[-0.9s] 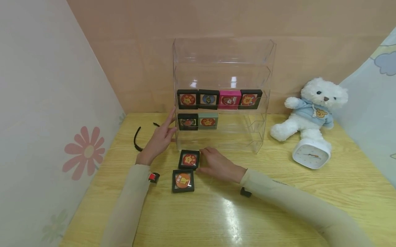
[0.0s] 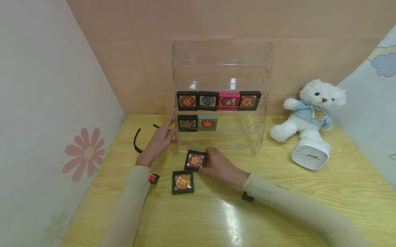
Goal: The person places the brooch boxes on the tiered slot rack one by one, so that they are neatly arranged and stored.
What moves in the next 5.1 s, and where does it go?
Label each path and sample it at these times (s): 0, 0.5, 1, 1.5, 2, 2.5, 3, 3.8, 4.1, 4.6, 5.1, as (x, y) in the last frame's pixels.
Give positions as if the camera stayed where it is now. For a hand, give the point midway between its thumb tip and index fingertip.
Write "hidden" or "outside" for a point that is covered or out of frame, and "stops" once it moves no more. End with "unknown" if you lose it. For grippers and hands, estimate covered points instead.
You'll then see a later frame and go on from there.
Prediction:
black brooch box with red badge: (196, 161) (203, 162) (204, 162) (209, 160) (224, 137) (232, 120) (229, 121) stops
right hand: (205, 164) (213, 164) (212, 164) (216, 156) (235, 134) (244, 115) (239, 116) (240, 116) (241, 121) (219, 168) (206, 182)

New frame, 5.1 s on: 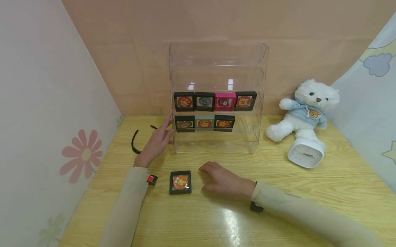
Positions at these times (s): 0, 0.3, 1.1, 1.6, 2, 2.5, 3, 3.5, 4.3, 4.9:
black brooch box with orange badge: (180, 183) (180, 183) (181, 182) (186, 182) (191, 179) (210, 159) (234, 133) (249, 114) (247, 115) (245, 122)
right hand: (204, 182) (197, 182) (190, 183) (194, 181) (200, 176) (222, 157) (249, 130) (266, 112) (261, 112) (258, 117)

